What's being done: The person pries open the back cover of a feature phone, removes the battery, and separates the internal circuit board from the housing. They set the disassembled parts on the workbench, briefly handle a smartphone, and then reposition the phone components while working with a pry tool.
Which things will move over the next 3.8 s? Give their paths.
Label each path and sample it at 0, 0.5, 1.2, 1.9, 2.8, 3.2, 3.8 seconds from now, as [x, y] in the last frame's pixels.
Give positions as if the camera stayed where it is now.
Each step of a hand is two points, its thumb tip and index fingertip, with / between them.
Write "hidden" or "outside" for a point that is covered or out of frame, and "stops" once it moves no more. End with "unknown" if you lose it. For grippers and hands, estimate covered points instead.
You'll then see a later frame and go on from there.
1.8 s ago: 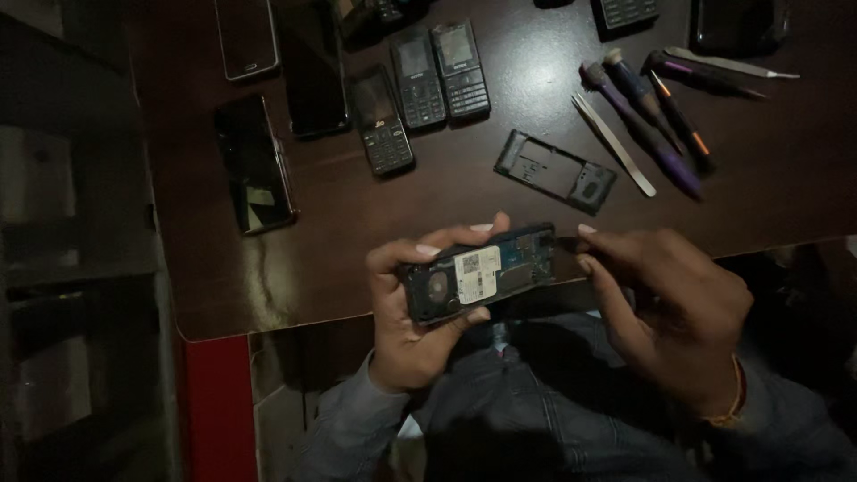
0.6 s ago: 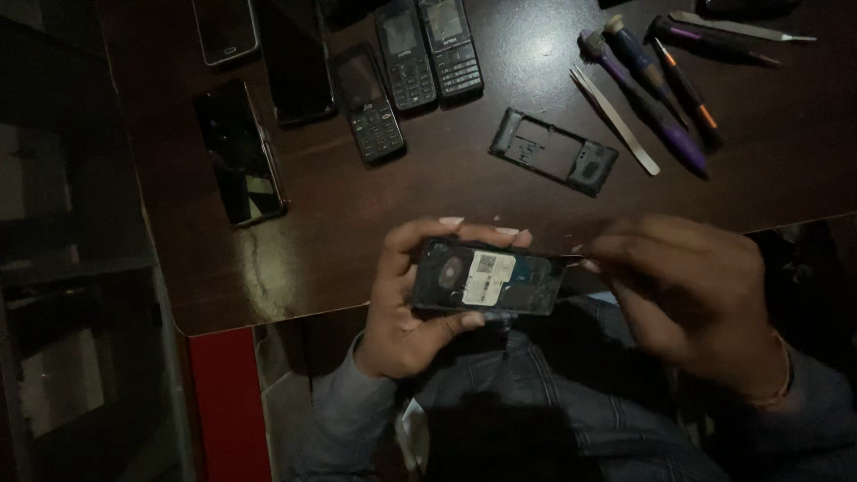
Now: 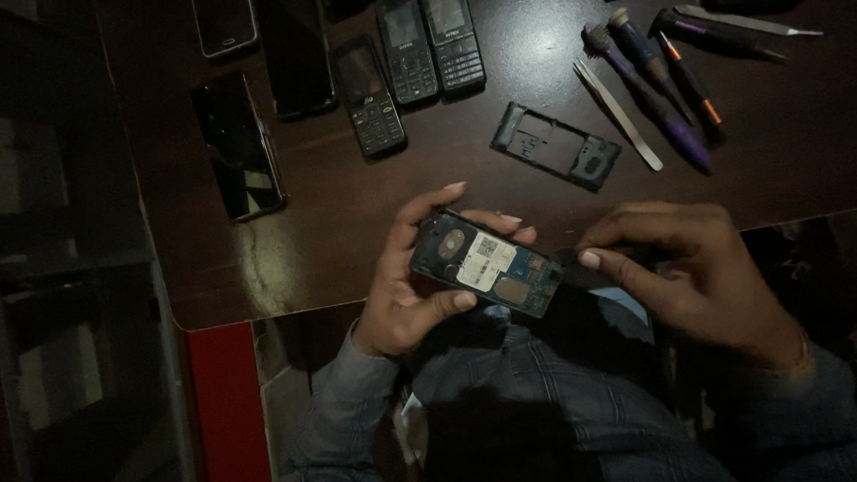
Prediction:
blue phone circuit board with white label: [487, 262] [475, 251] [454, 250] [456, 265] [457, 219] [446, 219] [438, 229]
phone front housing with white keypad: [483, 266] [450, 259] [349, 289] [311, 306] [185, 320] [182, 320] [399, 240]
flat metal pry tool with taped middle: [596, 256] [567, 249] [491, 281] [455, 280] [380, 331] [352, 341] [347, 366]
left hand: [475, 297]/[456, 192] [438, 281]/[422, 166] [359, 320]/[307, 225] [326, 333]/[277, 248] [157, 327]/[167, 254] [161, 330]/[122, 248] [154, 338]/[115, 264]
right hand: [592, 264]/[583, 254] [553, 247]/[542, 253] [450, 295]/[446, 258] [416, 307]/[421, 290] [340, 331]/[348, 310] [305, 338]/[304, 301] [304, 357]/[307, 318]

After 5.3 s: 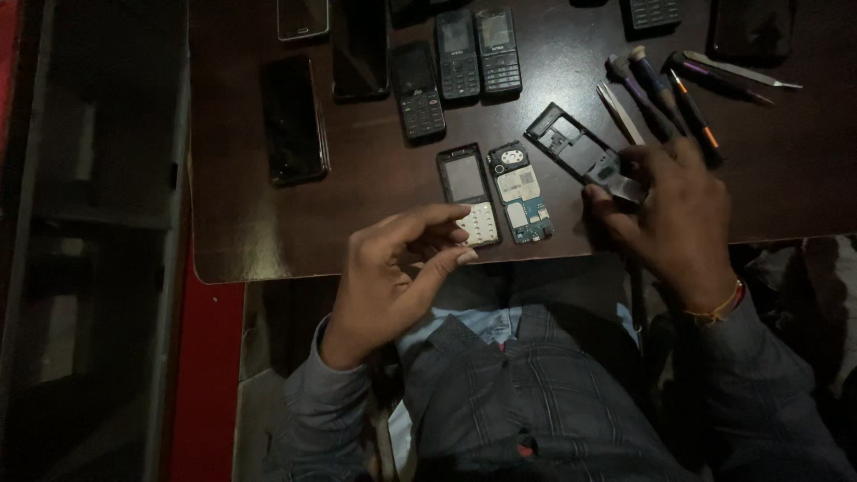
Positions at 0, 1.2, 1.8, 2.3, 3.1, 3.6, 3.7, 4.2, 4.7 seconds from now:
blue phone circuit board with white label: [520, 193] [520, 193] [520, 193] [515, 169] [546, 180] [545, 174] stops
flat metal pry tool with taped middle: [635, 191] hidden [565, 151] [653, 39] [806, 27] [796, 25] [776, 32] [766, 13] [703, 56]
black plastic phone back frame: [577, 147] [576, 115] stops
left hand: [466, 251]/[465, 209] [543, 213]/[558, 192] [507, 156]/[514, 137] [522, 131]/[545, 95] [613, 137]/[623, 117] [628, 116]/[610, 74] [617, 119]/[604, 76] [582, 113]/[589, 81] [557, 110]/[572, 76]
right hand: [588, 195]/[630, 156] [535, 242]/[540, 191] [593, 172]/[590, 147] [660, 32]/[651, 41] [828, 22]/[807, 34] [791, 18]/[795, 26] [771, 23]/[775, 33] [767, 2]/[768, 10] [697, 55]/[714, 47]

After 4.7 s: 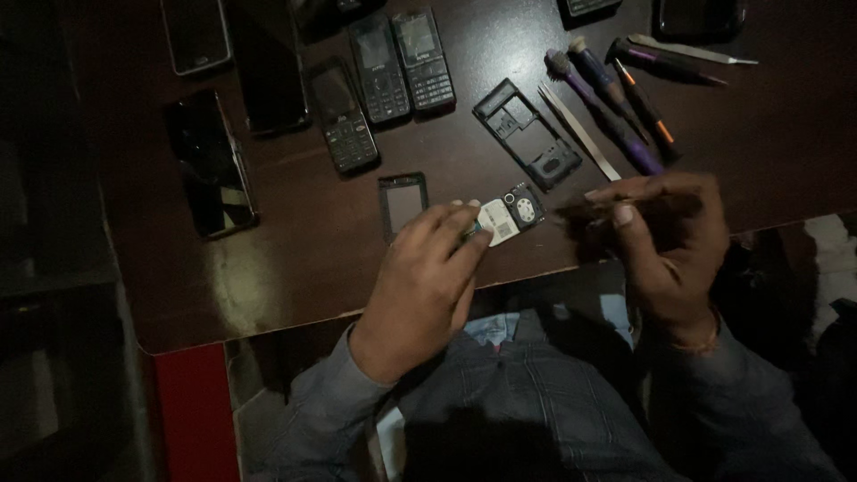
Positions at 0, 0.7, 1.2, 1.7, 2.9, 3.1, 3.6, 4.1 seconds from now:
flat metal pry tool with taped middle: [629, 206] [569, 184] [492, 189] [456, 212] [456, 208] [452, 210] stops
left hand: [475, 265]/[485, 231] [452, 241]/[460, 209] [423, 227]/[425, 203] [415, 216]/[415, 197] [408, 207]/[409, 186] stops
right hand: [623, 204]/[641, 197] [561, 183]/[581, 166] [484, 192]/[485, 179] [459, 209]/[453, 197] [456, 206]/[451, 196] [453, 207]/[447, 197] [451, 206]/[447, 196] [446, 209]/[443, 203]

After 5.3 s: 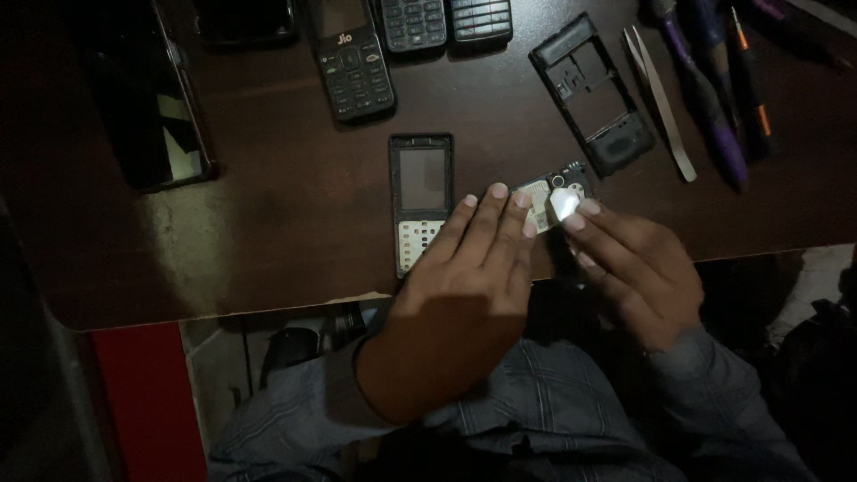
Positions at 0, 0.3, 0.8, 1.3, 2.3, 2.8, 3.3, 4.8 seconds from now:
flat metal pry tool with taped middle: [581, 258] [593, 260] [583, 262] [587, 266] [587, 265] [610, 267] [599, 267] [655, 284]
left hand: [525, 260]/[527, 222] [525, 265]/[525, 223] [524, 273]/[524, 229] [525, 272]/[525, 230] [526, 273]/[526, 231] [526, 270]/[530, 228] [525, 271]/[526, 231] [516, 285]/[521, 234]
right hand: [577, 255]/[589, 253] [586, 256]/[596, 257] [579, 254]/[591, 256] [579, 258]/[598, 268] [584, 255]/[594, 257] [597, 264]/[609, 254] [582, 257]/[595, 247] [618, 293]/[650, 258]

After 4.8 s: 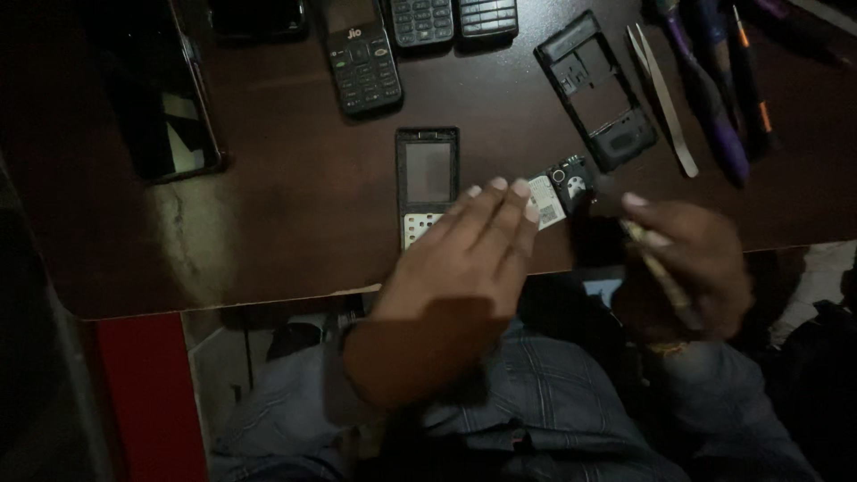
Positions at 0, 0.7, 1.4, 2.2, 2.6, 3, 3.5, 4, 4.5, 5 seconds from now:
blue phone circuit board with white label: [538, 205] [569, 284] [577, 278] [554, 222] [534, 199] stops
flat metal pry tool with taped middle: [651, 258] [765, 356] [798, 342] [717, 302] [678, 275] [663, 280] [650, 286] [653, 279] [665, 264] [641, 250]
left hand: [519, 257]/[525, 208] [575, 396]/[520, 373] [546, 383]/[578, 325] [564, 334]/[548, 266] [546, 301]/[529, 236] [545, 300]/[526, 235] [542, 304]/[527, 239] [541, 303]/[525, 239] [536, 305]/[520, 240] [532, 299]/[512, 237]
right hand: [616, 269]/[646, 232] [708, 336]/[775, 334] [775, 319]/[812, 313] [692, 308]/[699, 256] [676, 292]/[672, 267] [647, 288]/[641, 264] [646, 305]/[625, 273] [638, 306]/[623, 269] [659, 280]/[655, 250] [629, 258]/[626, 230]

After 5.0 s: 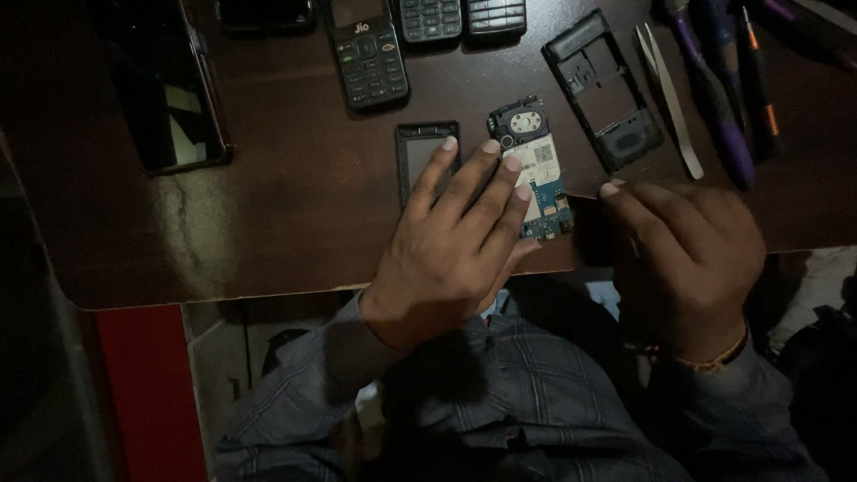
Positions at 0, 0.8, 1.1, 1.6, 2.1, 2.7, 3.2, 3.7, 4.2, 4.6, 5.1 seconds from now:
blue phone circuit board with white label: [534, 169] [534, 169] [534, 169] [534, 169] [534, 169] [534, 169] [529, 174] [519, 166] [507, 158] [502, 168] [502, 168]
flat metal pry tool with taped middle: [623, 204] [628, 206] [632, 212] [625, 208] [620, 205] [612, 210] [600, 222] [569, 209] [552, 180] [542, 180] [543, 187]
left hand: [535, 247]/[521, 195] [538, 254]/[525, 199] [540, 256]/[528, 200] [538, 253]/[523, 197] [537, 252]/[522, 197] [536, 250]/[523, 194] [533, 253]/[518, 215] [513, 246]/[500, 214] [497, 234]/[483, 226] [494, 239]/[478, 233] [494, 251]/[485, 240]
right hand: [613, 211]/[611, 188] [613, 216]/[610, 196] [615, 222]/[614, 202] [609, 218]/[606, 198] [606, 220]/[602, 196] [594, 230]/[590, 199] [584, 223]/[592, 203] [560, 210]/[557, 194] [572, 195]/[542, 164] [532, 197]/[522, 168] [535, 202]/[523, 174]

